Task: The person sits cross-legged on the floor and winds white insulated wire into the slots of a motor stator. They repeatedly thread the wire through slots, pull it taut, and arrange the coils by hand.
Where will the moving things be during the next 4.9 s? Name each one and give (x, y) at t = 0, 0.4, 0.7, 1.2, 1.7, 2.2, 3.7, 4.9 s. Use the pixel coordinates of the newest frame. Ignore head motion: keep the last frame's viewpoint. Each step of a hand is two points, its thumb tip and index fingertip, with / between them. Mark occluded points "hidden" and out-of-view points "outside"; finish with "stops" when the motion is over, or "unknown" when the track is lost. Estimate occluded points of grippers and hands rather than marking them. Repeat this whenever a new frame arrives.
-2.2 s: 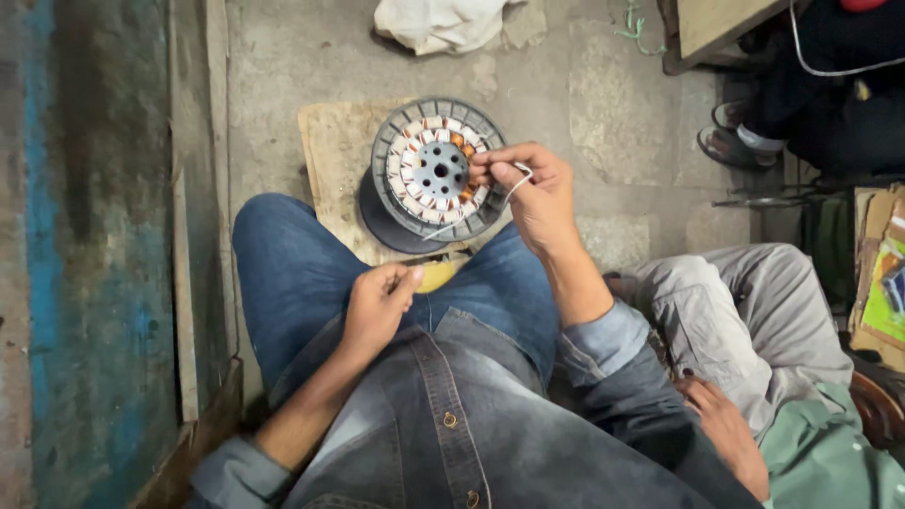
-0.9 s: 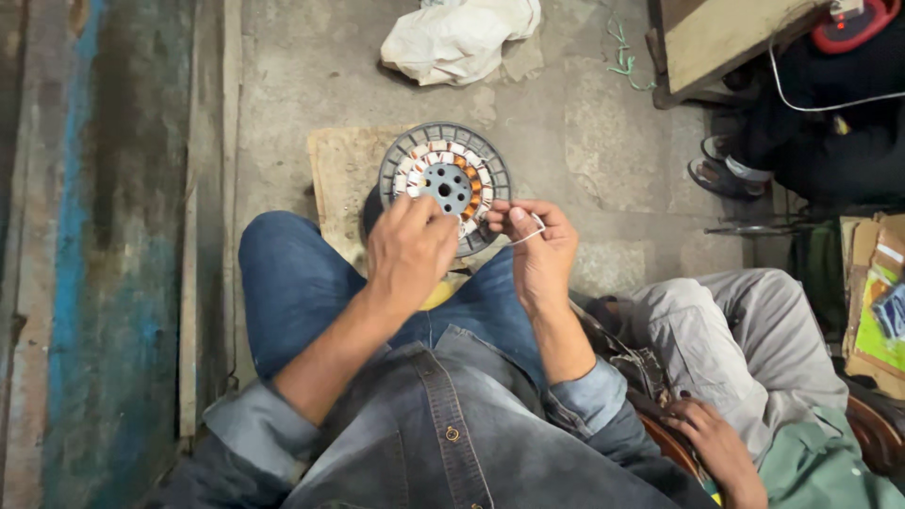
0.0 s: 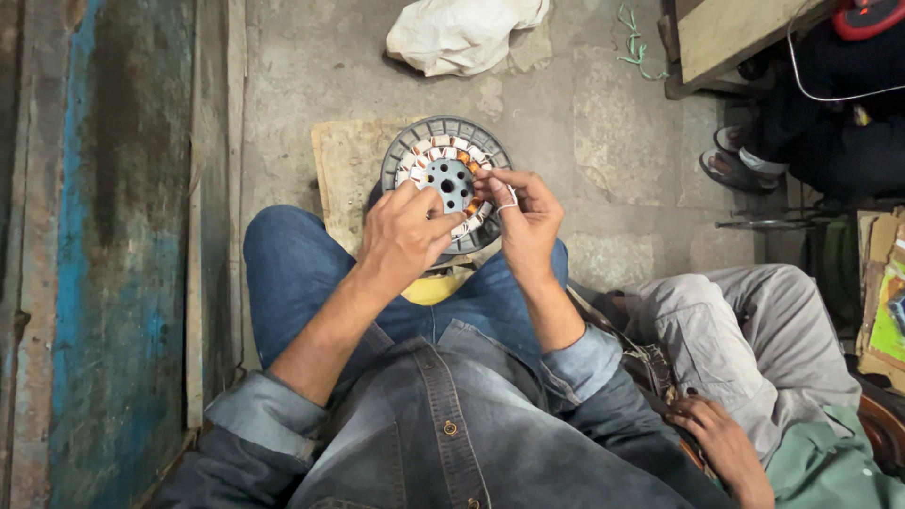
white insulated wire: (506, 206) (497, 212) (498, 211) (490, 206) (463, 196) (447, 210) (487, 243) (653, 328)
left hand: (450, 236)/(464, 219) (450, 238)/(463, 220) (449, 236)/(462, 219) (443, 234)/(457, 220) (437, 235)/(452, 220) (458, 249)/(465, 235) (488, 224)/(499, 183) (447, 228)/(452, 212)
right hand: (494, 176)/(489, 166) (489, 189)/(482, 177) (489, 195)/(479, 181) (478, 188)/(468, 179) (457, 189)/(449, 187) (446, 207)/(446, 193) (568, 267)/(558, 269) (678, 416)/(664, 398)

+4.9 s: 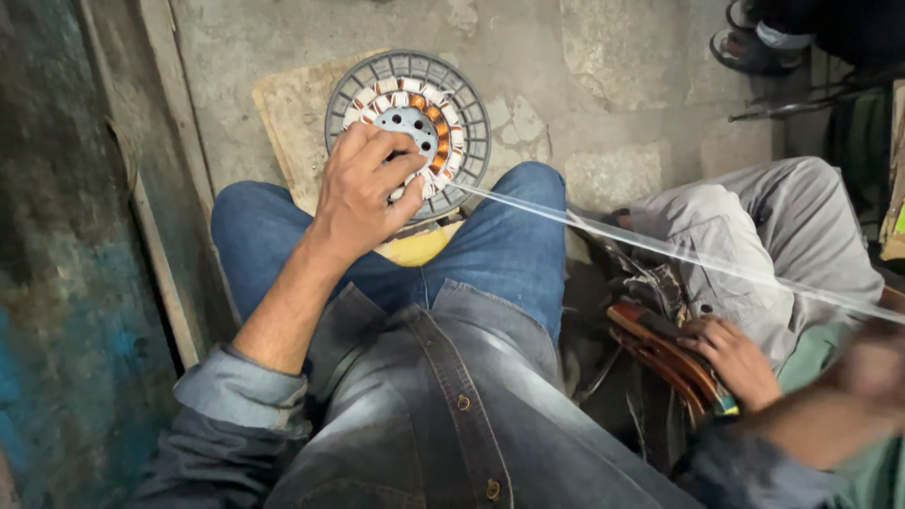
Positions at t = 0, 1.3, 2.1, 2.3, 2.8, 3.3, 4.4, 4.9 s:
white insulated wire: (665, 250) (498, 235) (448, 244) (449, 254) (478, 211) (471, 218) (519, 186) (478, 256)
left hand: (420, 183)/(422, 164) (468, 242)/(463, 218) (434, 242)/(438, 241) (431, 241)/(443, 242) (420, 252)/(418, 248) (426, 268)/(428, 254) (434, 199)/(442, 185) (405, 204)/(408, 189)
right hand: (694, 338)/(679, 321) (516, 318)/(509, 306) (461, 260)/(463, 233) (453, 268)/(450, 239) (472, 247)/(466, 237) (444, 270)/(442, 258) (567, 173)/(569, 158) (521, 232)/(521, 229)

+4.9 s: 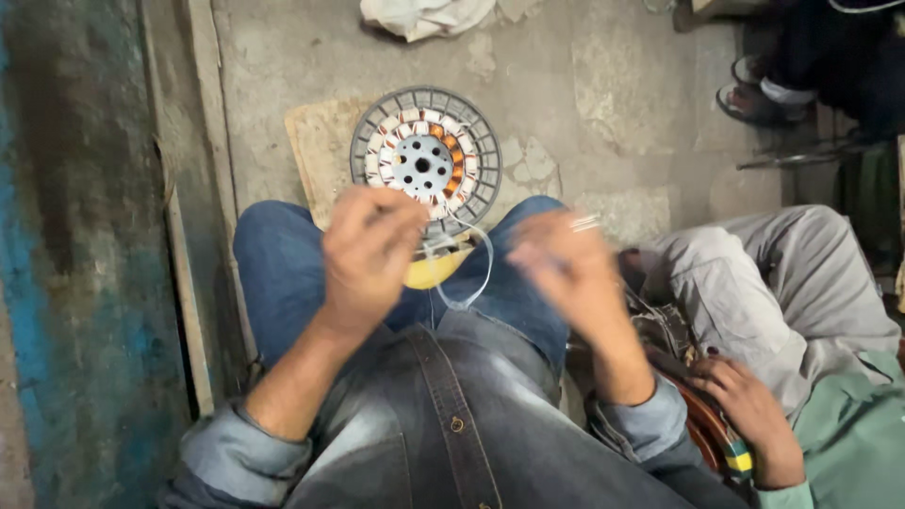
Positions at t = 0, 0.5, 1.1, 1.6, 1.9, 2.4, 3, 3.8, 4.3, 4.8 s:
white insulated wire: (484, 276) (484, 258) (542, 189) (509, 223) (488, 231) (504, 214) (466, 251) (466, 212) (455, 177) (454, 175)
round motor stator with copper coils: (421, 164) (421, 164) (421, 164) (411, 160) (400, 161) stops
left hand: (417, 224)/(421, 210) (474, 262)/(470, 253) (430, 237)/(420, 248) (397, 222)/(392, 218) (374, 216)/(365, 216) (456, 331)/(425, 340) (425, 266)/(423, 261) (435, 262)/(433, 285) (378, 272)/(376, 286) (383, 263)/(380, 274)
right hand: (527, 257)/(527, 255) (486, 258)/(481, 243) (531, 190)/(536, 185) (508, 229)/(514, 220) (485, 242)/(488, 234) (495, 223)/(499, 216) (468, 261)/(476, 259) (471, 207)/(476, 206) (462, 139)/(467, 140) (455, 132)/(460, 132)

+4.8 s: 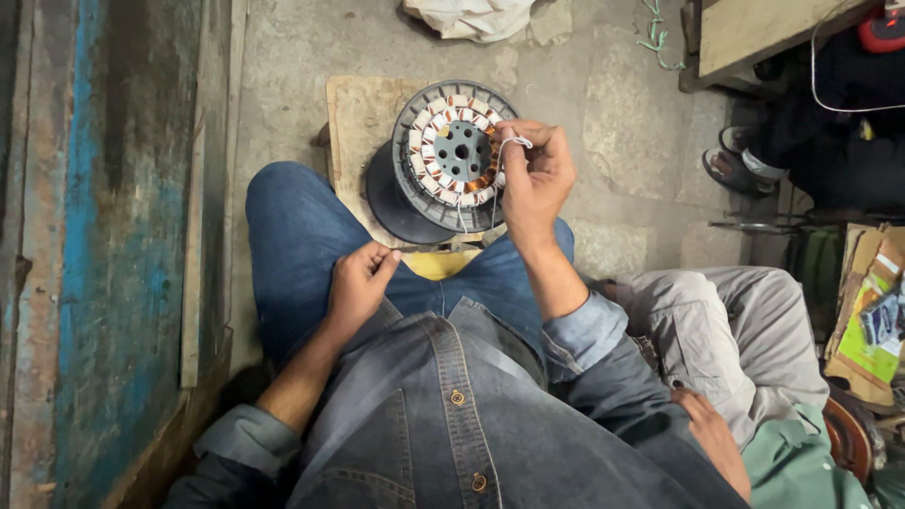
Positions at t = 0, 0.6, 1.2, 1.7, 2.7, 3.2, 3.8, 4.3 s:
white insulated wire: (499, 177) (492, 171) (490, 177) (491, 178) (483, 178) (481, 184) (487, 174) (490, 182)
left hand: (399, 249)/(392, 259) (400, 250)/(394, 257) (400, 249)/(394, 256) (403, 249)/(396, 256) (407, 249)/(400, 254) (415, 251)/(408, 253) (470, 166)/(468, 142) (469, 162)/(454, 169)
right hand: (509, 137)/(514, 137) (493, 125)/(497, 122) (488, 157)/(484, 144) (492, 154)/(485, 143) (471, 155)/(465, 151) (474, 163)/(469, 156) (484, 142)/(480, 132) (486, 167)/(483, 150)

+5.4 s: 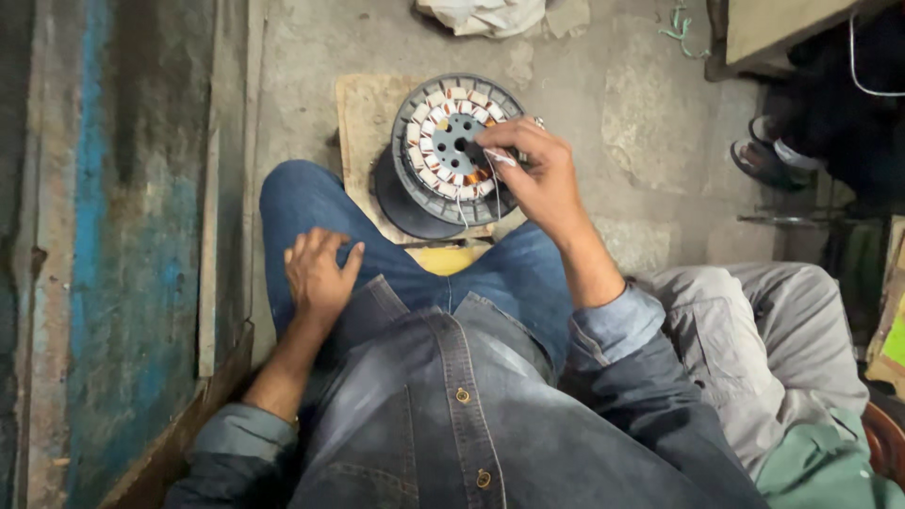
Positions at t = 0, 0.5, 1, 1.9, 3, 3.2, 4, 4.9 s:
white insulated wire: (493, 177) (492, 171) (492, 172) (479, 172) (474, 212) (465, 221) (408, 252) (429, 255)
left hand: (364, 241)/(349, 234) (362, 242)/(348, 236) (362, 242)/(349, 236) (361, 244)/(348, 236) (446, 245)/(452, 234) (433, 245)/(439, 244) (391, 257)/(399, 255) (407, 279)/(418, 276)
right hand: (495, 153)/(483, 141) (492, 136)/(479, 130) (490, 139)/(471, 136) (482, 190)/(495, 141) (464, 246)/(455, 232) (483, 224)/(483, 213) (447, 163)/(448, 133) (453, 167)/(444, 154)

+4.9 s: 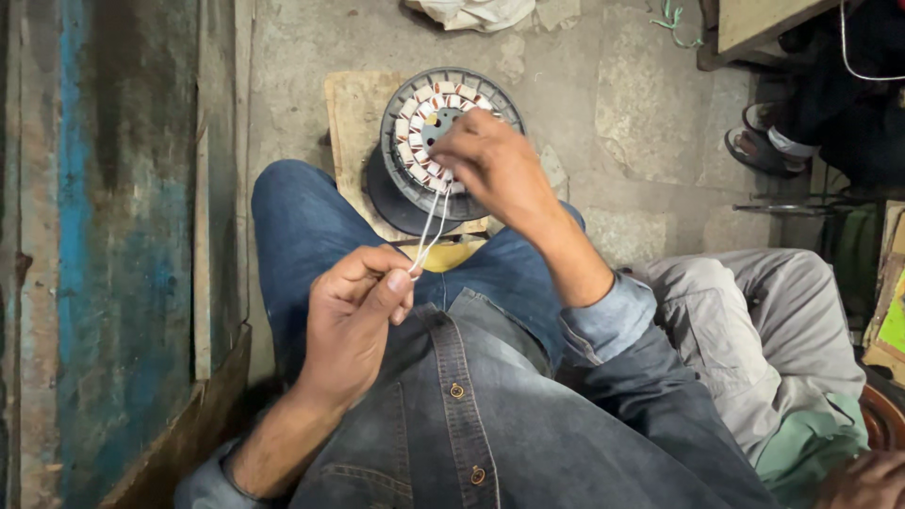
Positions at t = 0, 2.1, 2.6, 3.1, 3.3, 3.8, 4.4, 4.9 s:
white insulated wire: (423, 252) (488, 181) (486, 179) (489, 180) (485, 180) (478, 166) (483, 159) (467, 163)
right hand: (446, 163)/(436, 149) (474, 152)/(469, 144) (473, 152)/(469, 145) (477, 148)/(472, 141) (475, 144)/(469, 140) (470, 130)/(463, 130) (465, 130)/(454, 135) (458, 131)/(448, 131)

